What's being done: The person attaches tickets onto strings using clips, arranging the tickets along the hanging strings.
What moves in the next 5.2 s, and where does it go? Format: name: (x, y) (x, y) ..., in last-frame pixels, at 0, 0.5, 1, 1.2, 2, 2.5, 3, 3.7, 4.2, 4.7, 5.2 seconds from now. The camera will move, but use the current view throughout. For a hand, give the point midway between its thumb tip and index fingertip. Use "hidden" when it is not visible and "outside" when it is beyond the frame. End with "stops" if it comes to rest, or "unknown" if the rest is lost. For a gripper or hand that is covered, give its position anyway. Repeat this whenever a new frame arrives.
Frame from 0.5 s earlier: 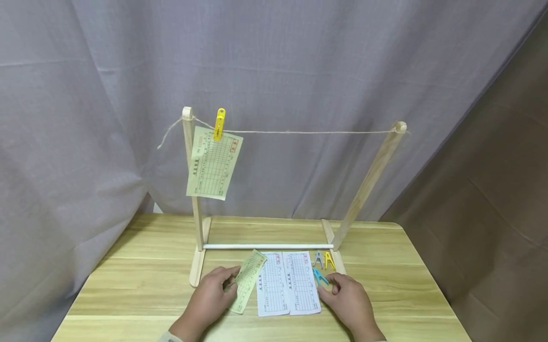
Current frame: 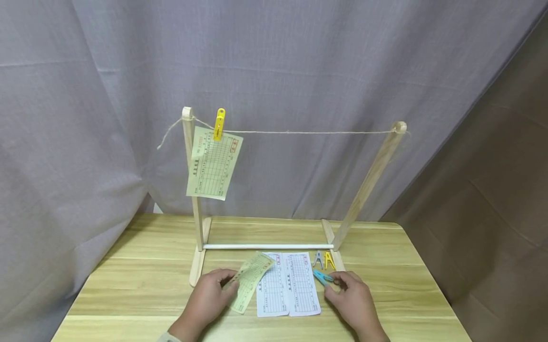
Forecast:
pale yellow paper ticket: (250, 280) (252, 280) (250, 262) (250, 258) (252, 248) (255, 236) (260, 226) (266, 211) (271, 203) (270, 188) (271, 178)
turquoise plastic clip: (323, 277) (327, 277) (323, 271) (321, 266) (320, 249) (319, 236) (318, 222) (317, 202) (318, 182) (313, 157) (301, 136)
left hand: (250, 279) (254, 278) (250, 265) (249, 261) (249, 252) (252, 241) (256, 230) (261, 217) (264, 209) (266, 194) (267, 186)
right hand: (336, 281) (341, 273) (335, 265) (334, 262) (334, 245) (332, 232) (332, 220) (332, 200) (334, 179) (330, 150) (316, 126)

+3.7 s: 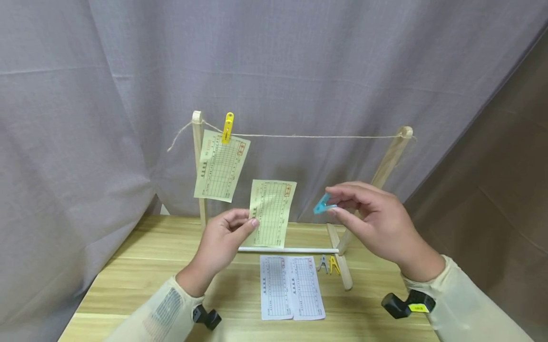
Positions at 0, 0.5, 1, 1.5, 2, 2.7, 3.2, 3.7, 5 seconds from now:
pale yellow paper ticket: (271, 214) (276, 205) (276, 190) (277, 181) (277, 178) (277, 177) stops
turquoise plastic clip: (323, 204) (324, 185) (320, 160) (308, 139) (290, 126) (279, 128) (278, 131) (275, 136) (273, 135)
left hand: (266, 219) (269, 211) (271, 197) (273, 188) (273, 185) (272, 183) stops
right hand: (337, 203) (340, 182) (336, 154) (323, 130) (303, 115) (291, 116) (290, 121) (286, 124) (282, 128)

